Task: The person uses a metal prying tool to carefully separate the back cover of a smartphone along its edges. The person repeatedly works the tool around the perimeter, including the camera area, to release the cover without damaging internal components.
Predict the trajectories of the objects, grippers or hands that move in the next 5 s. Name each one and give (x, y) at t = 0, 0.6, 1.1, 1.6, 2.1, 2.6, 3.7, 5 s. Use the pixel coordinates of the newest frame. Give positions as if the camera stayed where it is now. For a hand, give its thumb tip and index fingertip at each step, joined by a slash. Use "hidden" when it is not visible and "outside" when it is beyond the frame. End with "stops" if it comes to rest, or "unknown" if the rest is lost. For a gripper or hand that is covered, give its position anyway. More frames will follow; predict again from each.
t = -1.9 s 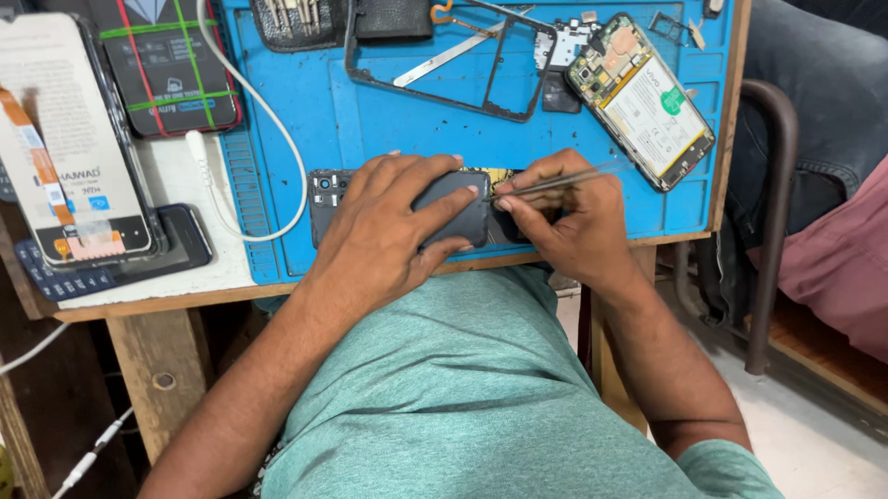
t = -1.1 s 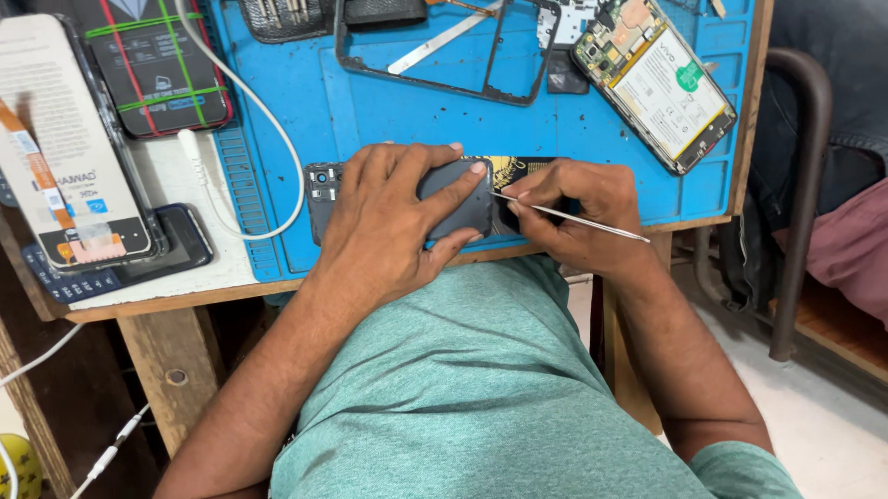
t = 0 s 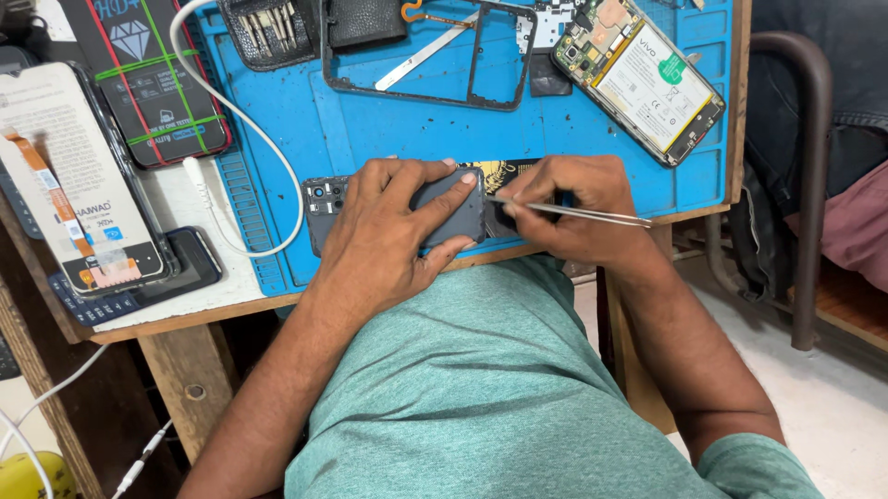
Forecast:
dark grey smartphone back cover: (395, 211) (396, 211) (396, 215) (400, 215) (400, 215) (400, 215) (191, 159) (407, 201)
metal tweezers (prying tool): (569, 211) (572, 206) (539, 239) (531, 245) (592, 214) (604, 205) (623, 223) (548, 267)
left hand: (469, 252)/(470, 179) (468, 253)/(466, 185) (475, 219)/(456, 195) (433, 145)/(440, 107) (351, 266)/(328, 141) (372, 249)/(349, 160) (83, 133)/(84, 31) (464, 235)/(421, 155)
right hand: (508, 205)/(524, 201) (506, 193)/(524, 189) (514, 210)/(492, 198) (504, 218)/(495, 210) (547, 187)/(549, 171) (555, 177)/(560, 160) (580, 183)/(588, 171) (531, 251)/(525, 238)

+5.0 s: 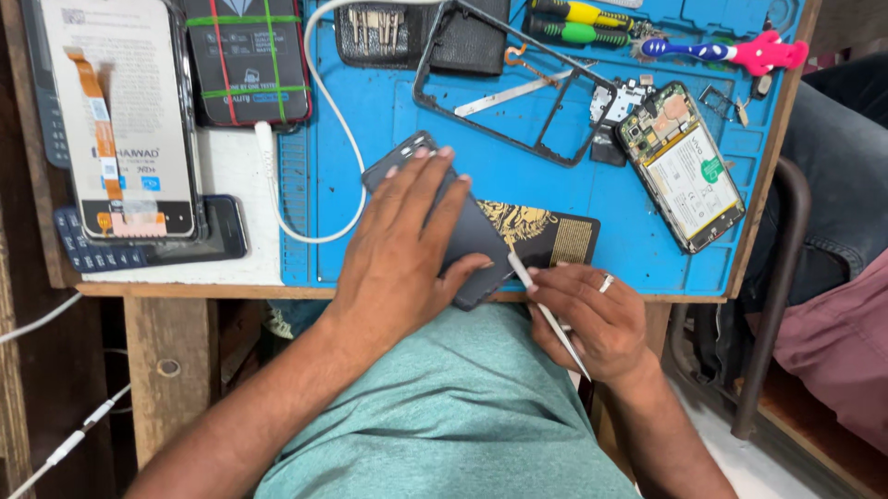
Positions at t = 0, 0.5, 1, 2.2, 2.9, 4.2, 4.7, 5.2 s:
metal tweezers (prying tool): (549, 316) (551, 309) (532, 279) (520, 246) (524, 239) (526, 232) (512, 232) (516, 232)
left hand: (475, 267)/(457, 181) (484, 270)/(467, 193) (485, 265)/(469, 196) (477, 261)/(462, 196) (484, 260)/(468, 193) stops
right hand: (535, 296)/(535, 284) (534, 293)/(535, 278) (518, 270)/(514, 252) (503, 241)/(503, 223) (507, 230)/(504, 214) (506, 220)/(506, 206) (495, 218)/(494, 204) (496, 217)/(496, 203)

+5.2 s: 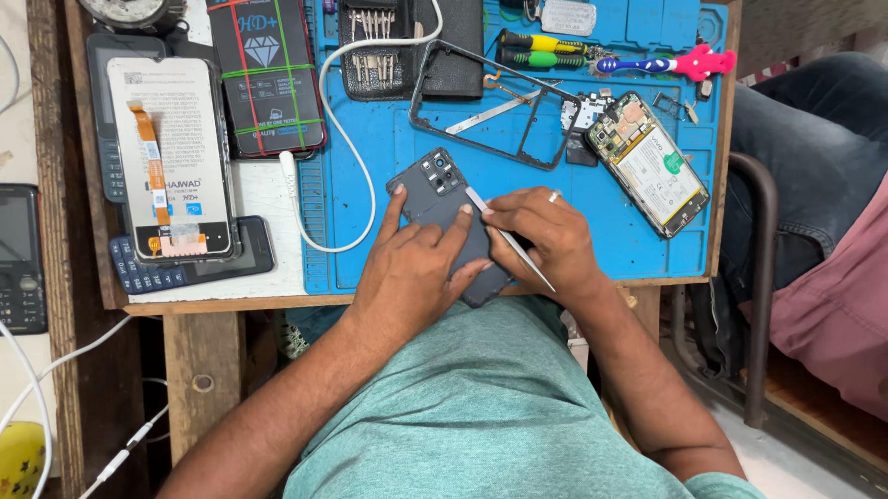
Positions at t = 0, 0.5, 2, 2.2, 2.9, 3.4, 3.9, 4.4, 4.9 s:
metal tweezers (prying tool): (511, 240) (541, 271) (543, 290) (539, 285) (533, 277) (504, 253) (574, 283) (542, 294) (532, 276)
left hand: (485, 270)/(466, 211) (486, 272)/(467, 212) (432, 252)/(404, 190) (431, 252)/(411, 196) (463, 267)/(422, 198) (460, 266)/(422, 199) (458, 263)/(428, 203) (453, 276)/(480, 238) (452, 271)/(481, 237)
right hand: (491, 229)/(489, 215) (516, 256)/(516, 246) (509, 275)/(506, 252) (506, 278)/(503, 255) (506, 273)/(501, 243) (503, 252)/(481, 222) (545, 269)/(545, 243) (524, 276)/(525, 271) (519, 264)/(516, 254)

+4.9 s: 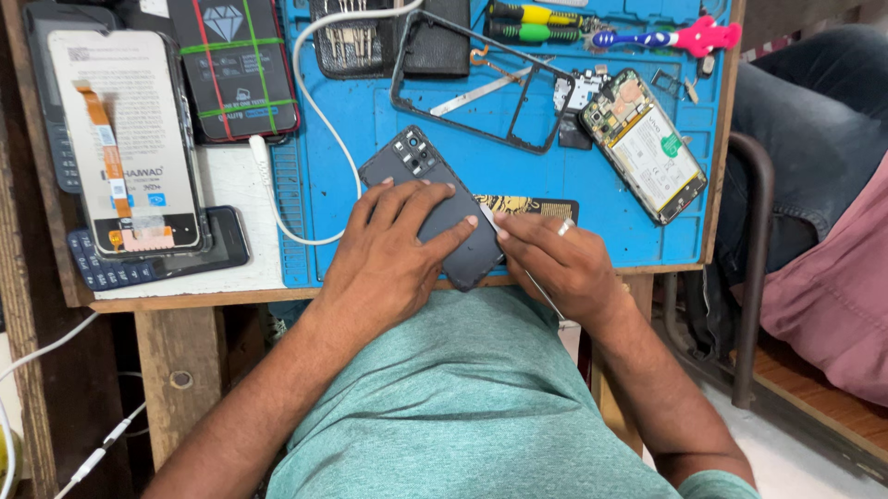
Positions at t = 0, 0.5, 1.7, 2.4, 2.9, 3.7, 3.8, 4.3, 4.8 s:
metal tweezers (prying tool): (523, 262) (523, 263) (534, 270) (519, 257) (515, 251) (518, 251) (508, 239) (504, 226) (525, 223)
right hand: (509, 250)/(507, 239) (508, 248)/(503, 239) (516, 246)/(512, 242) (505, 243)/(504, 237) (502, 236)/(493, 222) (500, 231)/(494, 220) (493, 225)/(489, 213) (490, 218)/(486, 206) (496, 212)/(496, 199)

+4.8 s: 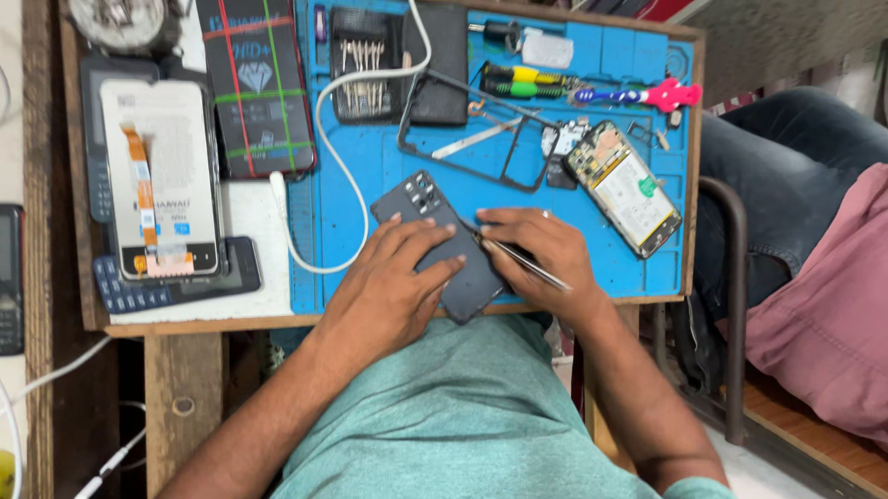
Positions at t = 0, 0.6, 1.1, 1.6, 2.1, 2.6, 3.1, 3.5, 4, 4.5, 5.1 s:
dark grey smartphone back cover: (438, 247) (437, 249) (439, 248) (444, 252) (447, 250) (449, 252) (475, 269) (486, 268) (470, 262) (429, 244) (429, 252)
metal tweezers (prying tool): (518, 258) (536, 266) (546, 270) (592, 264) (575, 272) (531, 278) (551, 271) (523, 290) (525, 276) (510, 270) (490, 277)
left hand: (440, 291)/(458, 262) (440, 285)/(388, 200) (417, 254)/(380, 191) (408, 265)/(376, 191) (388, 294)/(364, 214) (414, 278)/(387, 203) (425, 301)/(413, 229) (423, 297)/(422, 252) (390, 242)/(393, 206) (410, 259)/(388, 172) (439, 273)/(398, 183)
right hand: (490, 248)/(490, 235) (553, 302)/(539, 282) (538, 274)/(530, 249) (552, 255)/(559, 243) (519, 282)/(540, 257) (481, 300)/(511, 266) (528, 265)/(535, 258) (502, 281)/(496, 260) (513, 272)/(509, 254) (496, 262)/(485, 247) (473, 266)/(473, 249)

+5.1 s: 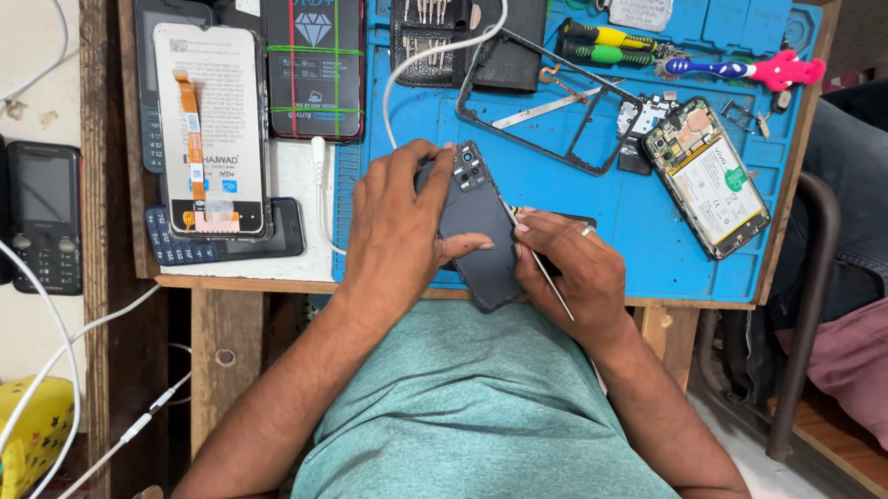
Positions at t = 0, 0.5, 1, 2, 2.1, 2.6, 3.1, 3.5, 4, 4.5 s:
metal tweezers (prying tool): (537, 261) (526, 247) (531, 249) (529, 245) (524, 241) (524, 240) (528, 239) (533, 237) (530, 235) (527, 233)
right hand: (519, 246)/(522, 229) (511, 233)/(511, 216) (510, 235)/(514, 222) (507, 229)/(513, 219) (504, 224)/(510, 216) (501, 223)/(507, 213) (502, 217)/(507, 211) (507, 213)/(511, 204) (503, 215)/(509, 207) (500, 213)/(504, 205)

